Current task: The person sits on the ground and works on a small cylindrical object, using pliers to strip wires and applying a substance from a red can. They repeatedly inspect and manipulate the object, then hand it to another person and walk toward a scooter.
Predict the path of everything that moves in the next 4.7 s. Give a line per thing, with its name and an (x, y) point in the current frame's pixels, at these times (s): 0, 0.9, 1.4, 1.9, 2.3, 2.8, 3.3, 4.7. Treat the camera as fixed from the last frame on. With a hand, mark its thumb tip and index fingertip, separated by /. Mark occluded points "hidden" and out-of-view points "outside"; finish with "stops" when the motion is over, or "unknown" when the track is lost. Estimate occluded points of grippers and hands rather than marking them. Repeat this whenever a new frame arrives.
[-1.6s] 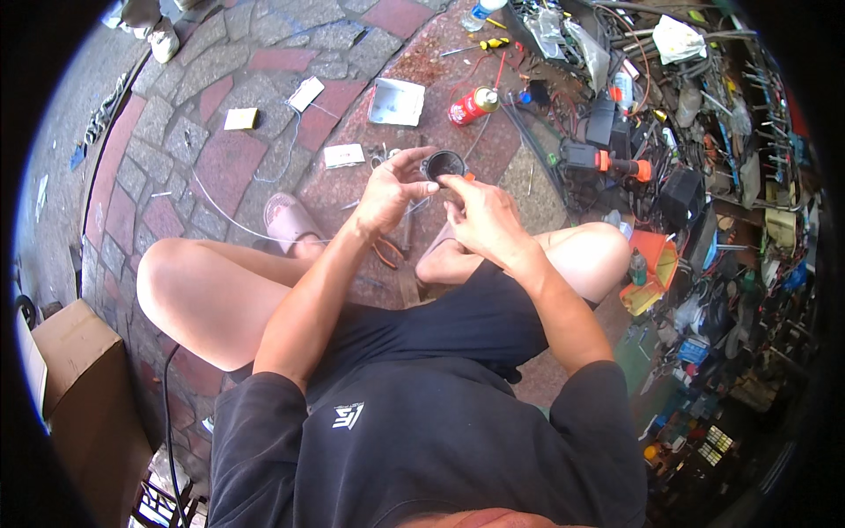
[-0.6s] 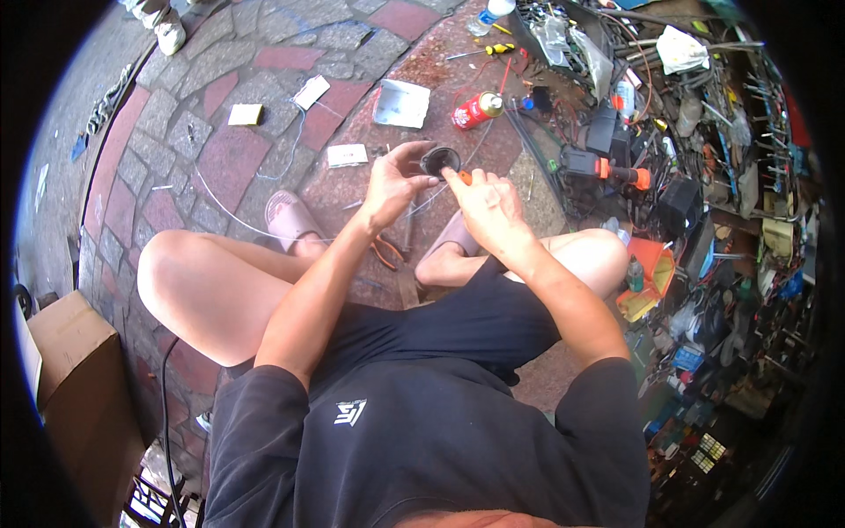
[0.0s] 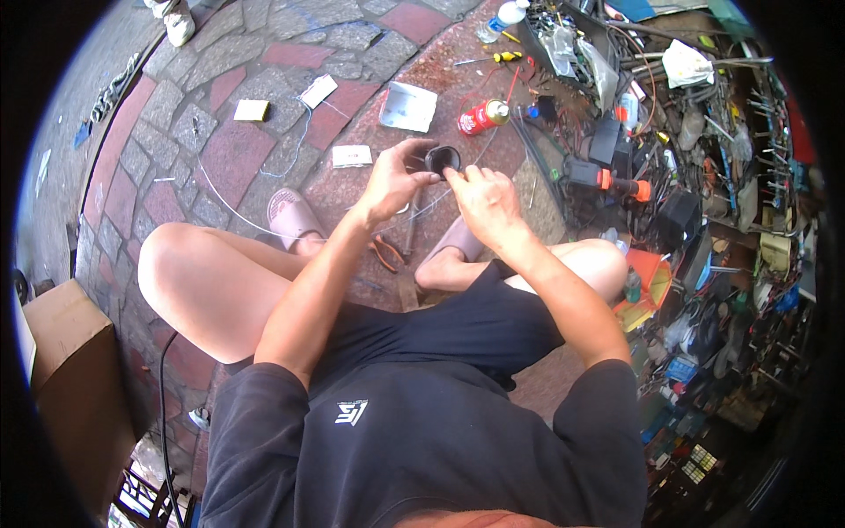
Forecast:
left hand: (434, 178)/(436, 146) (424, 145)/(439, 143) (432, 145)/(445, 152) (435, 150)/(444, 162) (439, 156)/(447, 171) (437, 150)/(447, 148) (446, 160)/(447, 153) (445, 158)/(445, 148)
right hand: (461, 188)/(447, 170) (445, 193)/(436, 168) (456, 187)/(450, 163) (459, 190)/(445, 173) (476, 201)/(447, 180) (446, 169)/(449, 162) (446, 176)/(447, 169) (454, 172)/(455, 166)

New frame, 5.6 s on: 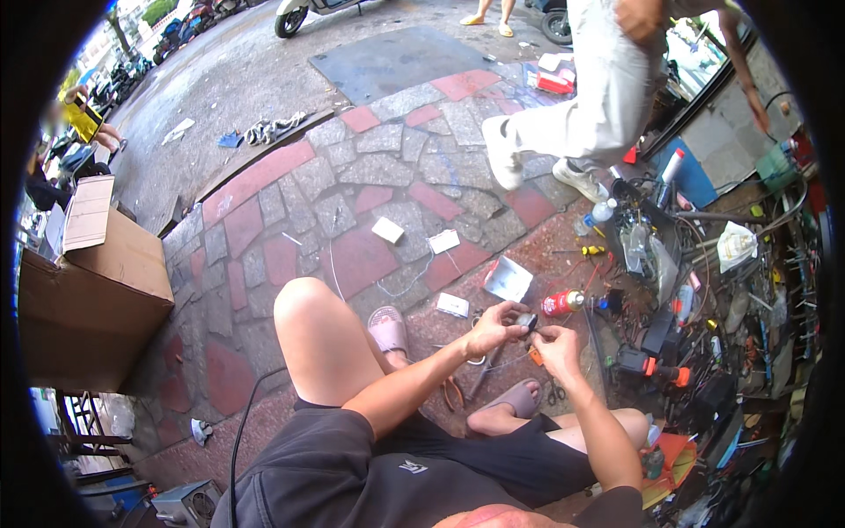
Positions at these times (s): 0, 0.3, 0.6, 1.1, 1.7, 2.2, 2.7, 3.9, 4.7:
left hand: (526, 329)/(528, 311) (526, 324)/(528, 319) (524, 322)/(526, 317) (518, 311)/(527, 320) (526, 324)/(531, 328) (525, 322)/(527, 329) (521, 321)/(525, 329) stops
right hand: (532, 334)/(535, 337) (527, 339)/(529, 333) (529, 338)/(532, 334) (549, 356)/(542, 336) (532, 363)/(529, 345) (528, 361)/(524, 343) (531, 362)/(524, 342) (538, 355)/(525, 333) (546, 347)/(529, 328)

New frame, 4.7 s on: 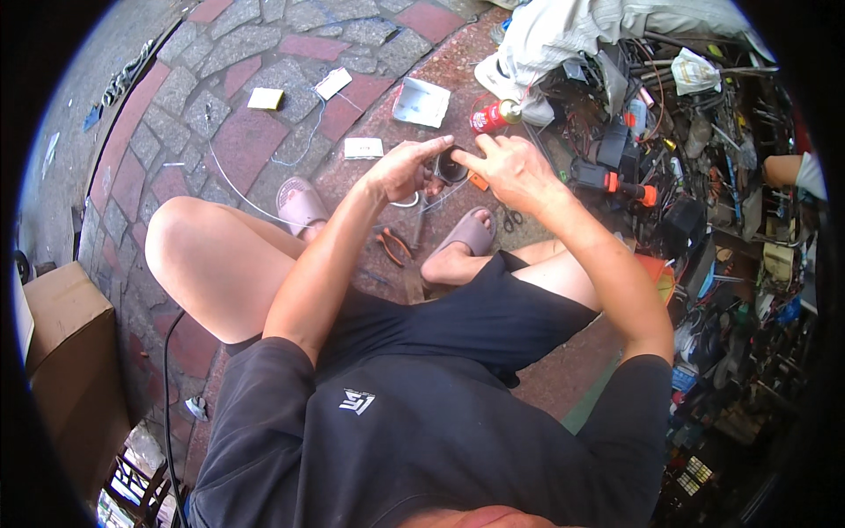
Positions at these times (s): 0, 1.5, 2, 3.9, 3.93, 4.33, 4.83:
small dark cylindrical metal cup (motor housing): (450, 165) (445, 155) (442, 153) (232, 116) (223, 110) (274, 102) (281, 95)
left hand: (444, 141)/(456, 154) (425, 134)/(445, 144) (423, 129)/(447, 144) (243, 94)/(238, 98) (241, 89)/(236, 94) (280, 95)/(273, 88) (279, 95)/(279, 93)
right hand: (487, 172)/(459, 153) (464, 182)/(451, 155) (472, 171)/(464, 145) (483, 164)/(487, 134) (482, 166)/(487, 136) (481, 168)/(484, 139) (473, 173)/(473, 141)

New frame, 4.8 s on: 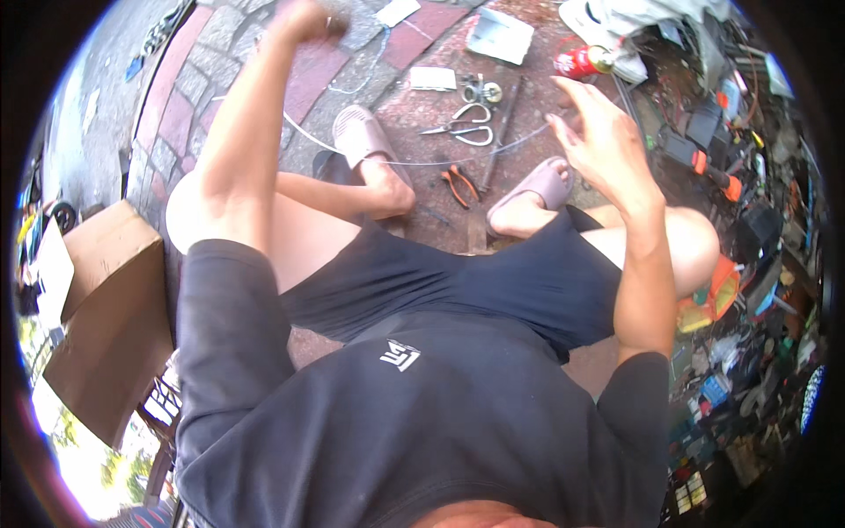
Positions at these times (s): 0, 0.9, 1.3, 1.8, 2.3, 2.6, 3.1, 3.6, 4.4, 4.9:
small dark cylindrical metal cup (motor housing): (331, 24) outside outside outside outside outside (652, 58) (638, 103) (630, 107) (628, 106)
left hand: (329, 23)/(328, 22) outside outside outside outside outside (625, 22)/(656, 37) (610, 77)/(641, 84) (607, 87)/(621, 85) (608, 84)/(622, 82)
right hand: (555, 118)/(558, 81) (707, 261)/(741, 223) (556, 270)/(570, 264) (564, 281)/(560, 290) (573, 276)/(569, 281) (575, 273)/(573, 279) (709, 159)/(752, 128) (633, 135)/(661, 72) (620, 137)/(631, 103) (618, 138)/(635, 109)

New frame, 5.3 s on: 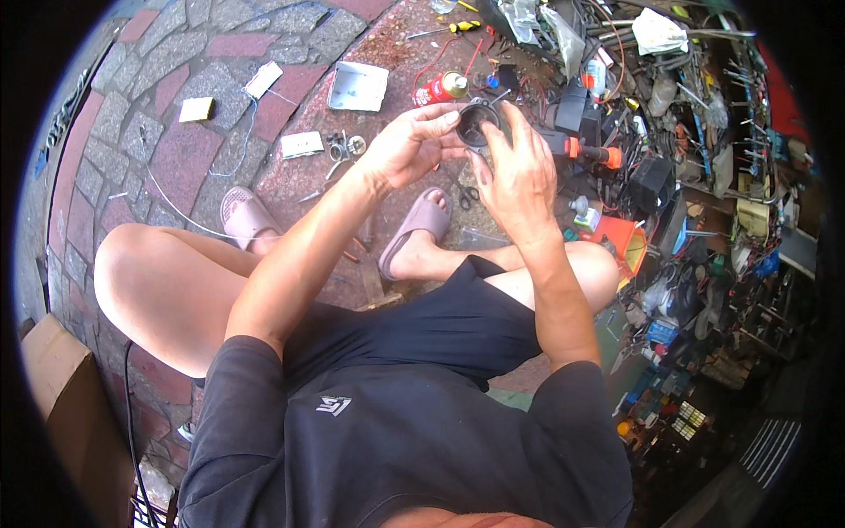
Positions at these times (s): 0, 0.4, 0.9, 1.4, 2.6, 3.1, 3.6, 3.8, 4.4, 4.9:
small dark cylindrical metal cup (motor housing): (478, 127) (468, 119) (472, 127) (480, 124) (459, 154) (469, 137) (472, 120) (475, 117) (434, 119) (425, 119)
left hand: (452, 115)/(469, 106) (441, 106)/(466, 100) (442, 106)/(478, 112) (451, 113)/(463, 116) (458, 146)/(451, 115) (471, 135)/(450, 121) (435, 92)/(433, 96) (409, 81)/(409, 88) (423, 111)/(413, 114) (421, 112)/(414, 101)
right hand: (478, 159)/(489, 124) (474, 156)/(496, 109) (471, 158)/(495, 99) (478, 153)/(498, 96) (468, 165)/(456, 146) (475, 161)/(471, 123) (470, 155)/(478, 101) (472, 150)/(480, 97) (445, 146)/(446, 96) (447, 107)/(427, 120)

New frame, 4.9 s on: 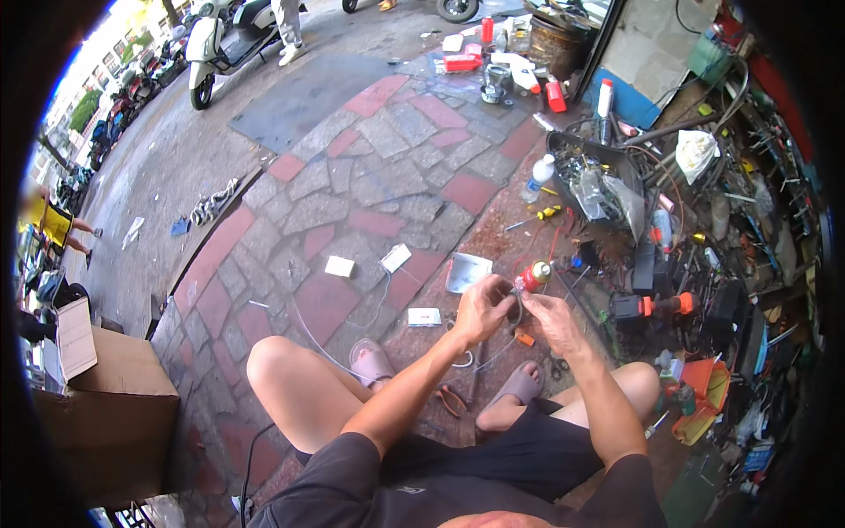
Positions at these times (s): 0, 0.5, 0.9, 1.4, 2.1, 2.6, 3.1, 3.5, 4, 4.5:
small dark cylindrical metal cup (motor housing): (514, 304) (520, 293) (522, 291) (518, 294) (507, 295) (510, 301) (506, 293) (505, 302) (543, 265) (534, 270)
left hand: (511, 298)/(506, 289) (515, 294)/(511, 295) (518, 292)/(516, 293) (516, 291)/(514, 289) (501, 289)/(501, 292) (503, 294)/(509, 282) (504, 295)/(508, 276) (504, 300)/(519, 294) (446, 279)/(435, 275) (381, 263)/(374, 238)
right hand: (527, 294)/(515, 304) (525, 299)/(519, 285) (531, 292)/(521, 284) (533, 287)/(518, 282) (521, 287)/(514, 286) (523, 284)/(509, 298) (506, 305)/(506, 279) (506, 321)/(508, 282) (556, 263)/(547, 256) (548, 262)/(534, 262)

